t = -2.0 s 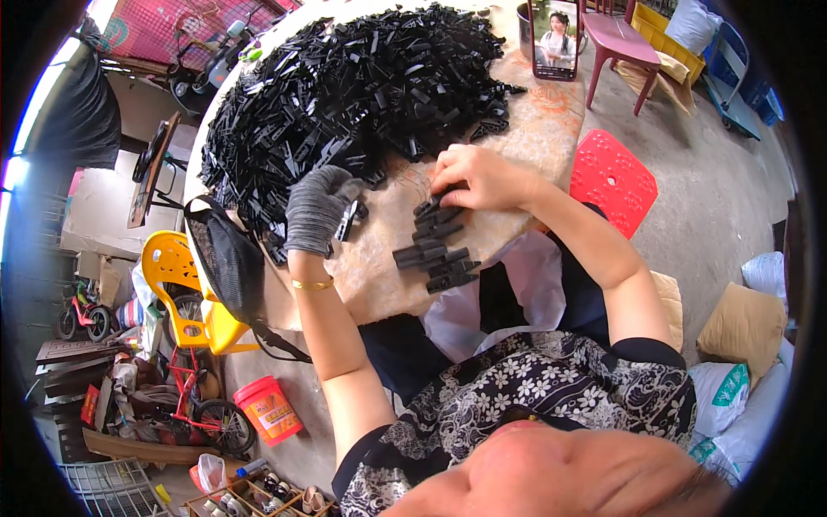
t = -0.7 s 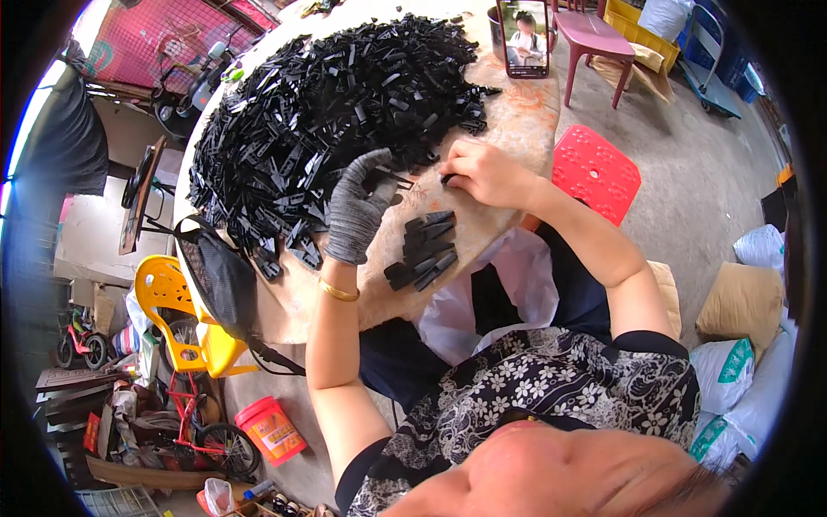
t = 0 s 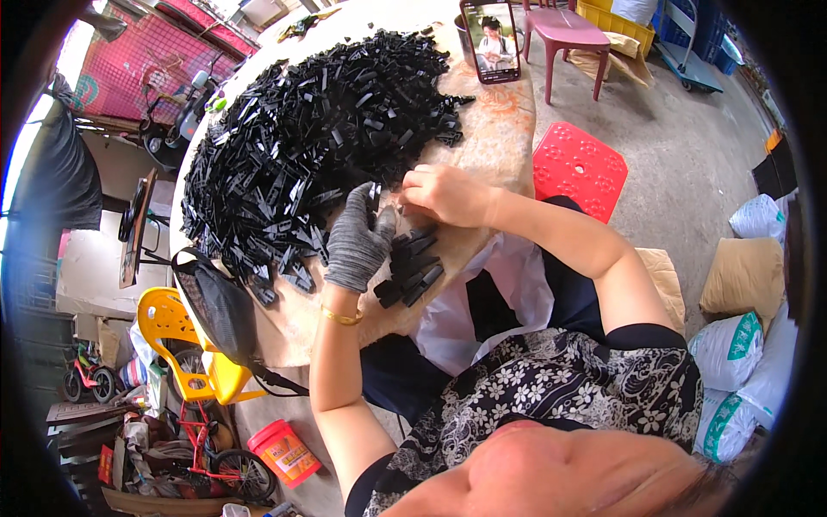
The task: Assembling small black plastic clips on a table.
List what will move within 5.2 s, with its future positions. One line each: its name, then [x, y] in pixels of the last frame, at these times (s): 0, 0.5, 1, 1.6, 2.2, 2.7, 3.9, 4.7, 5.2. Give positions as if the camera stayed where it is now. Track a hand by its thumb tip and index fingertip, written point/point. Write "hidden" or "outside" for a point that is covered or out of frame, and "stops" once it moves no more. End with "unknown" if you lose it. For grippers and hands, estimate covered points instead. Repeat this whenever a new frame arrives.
black plastic clip: [376, 195] [398, 209] [397, 214] [397, 198] [386, 206] [402, 220] [413, 237] stops
left hand: [384, 207]/[373, 194] [395, 223]/[388, 206] [400, 225]/[389, 212] [408, 213]/[389, 206] [401, 218]/[390, 187] [354, 201]/[340, 174] [365, 216]/[345, 209] [392, 222]/[386, 206] [391, 224]/[385, 211]
right hand: [413, 210]/[408, 203] [418, 201]/[409, 198] [420, 205]/[408, 201] [409, 211]/[412, 201] [401, 211]/[398, 200] [413, 220]/[410, 206] [438, 183]/[432, 178] [421, 206]/[411, 198] [420, 209]/[411, 204]

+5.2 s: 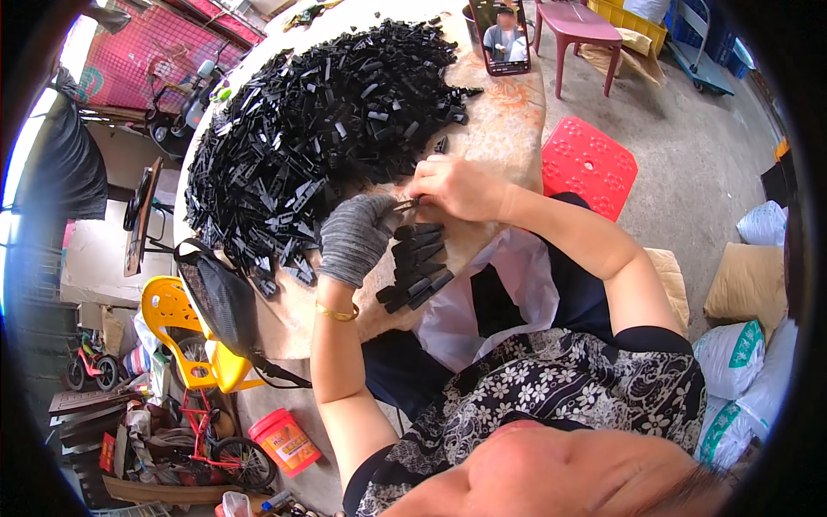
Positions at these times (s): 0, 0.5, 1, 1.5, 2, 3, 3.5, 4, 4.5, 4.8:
black plastic clip: [403, 207] [415, 202] [416, 200] [408, 195] [427, 225] hidden hidden hidden hidden hidden
black plastic clip: hidden hidden hidden hidden hidden [383, 182] [396, 199] [404, 206] stops
left hand: [395, 216]/[390, 204] [413, 205]/[399, 198] [415, 208]/[399, 199] [416, 211]/[407, 161] [380, 186]/[375, 162] [370, 187]/[380, 170] [406, 214]/[401, 190] [404, 219]/[398, 204] [408, 221]/[403, 208] [407, 217]/[404, 208]
right hand: [425, 202]/[416, 197] [427, 200]/[427, 190] [428, 201]/[434, 195] [415, 204]/[401, 191] [425, 221]/[422, 213] [428, 193]/[414, 180] [422, 195]/[409, 188] [431, 198]/[417, 195] [429, 202]/[410, 196] [427, 202]/[406, 189]

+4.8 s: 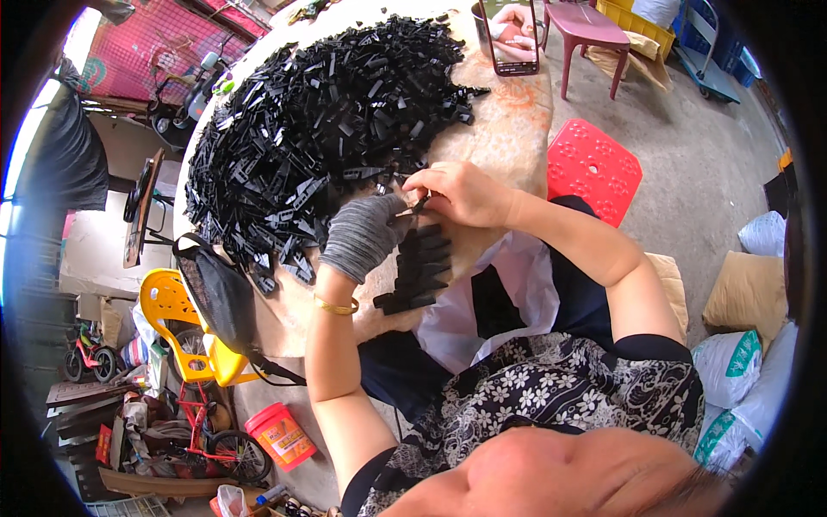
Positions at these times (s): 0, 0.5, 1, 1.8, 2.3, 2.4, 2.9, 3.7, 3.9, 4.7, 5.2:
black plastic clip: [412, 208] [423, 203] [429, 201] [415, 214] [407, 234] [418, 232] stops
black plastic clip: hidden hidden hidden hidden hidden hidden [383, 182] [408, 210] stops
left hand: [409, 218]/[406, 209] [418, 218]/[397, 210] [419, 208]/[407, 204] [415, 219]/[414, 165] [381, 207]/[367, 195] [386, 207]/[372, 194] [380, 194]/[372, 165] [400, 218]/[403, 205] stops
right hand: [429, 203]/[409, 189] [427, 207]/[418, 192] [432, 210]/[436, 199] [425, 217]/[420, 207] [420, 223]/[428, 209] [406, 197]/[411, 184] [418, 206]/[411, 195] [427, 191]/[413, 181] [436, 198]/[418, 187] [435, 200]/[417, 192] [429, 207]/[416, 197]

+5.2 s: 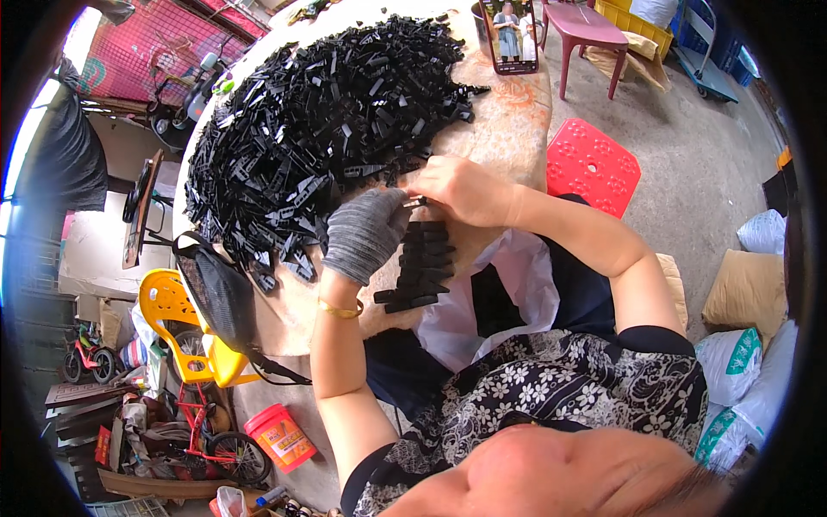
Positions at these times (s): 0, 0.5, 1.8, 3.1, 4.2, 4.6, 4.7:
black plastic clip: [413, 203] [422, 201] [418, 212] [439, 222] stops
black plastic clip: hidden hidden hidden [381, 179] [411, 198] stops
left hand: [403, 212]/[401, 197] [416, 205]/[409, 196] [423, 211]/[413, 167] [383, 189]/[382, 183] [405, 211]/[398, 196] stops

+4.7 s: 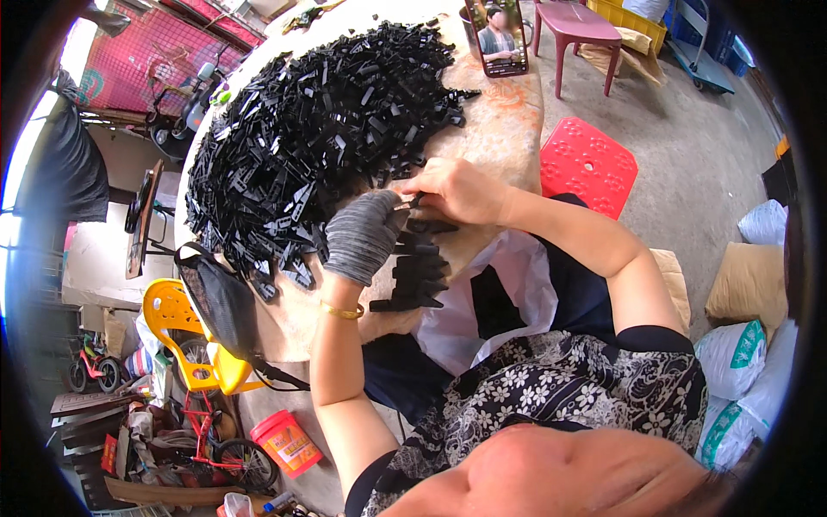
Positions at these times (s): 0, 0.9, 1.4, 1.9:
black plastic clip: [408, 204] [414, 202] [416, 203] [417, 226]
left hand: [405, 213]/[399, 200] [414, 207]/[398, 200] [424, 217]/[410, 161] [341, 198]/[318, 190]
right hand: [424, 206]/[406, 191] [426, 201]/[428, 194] [416, 213]/[411, 200] [417, 209]/[421, 201]

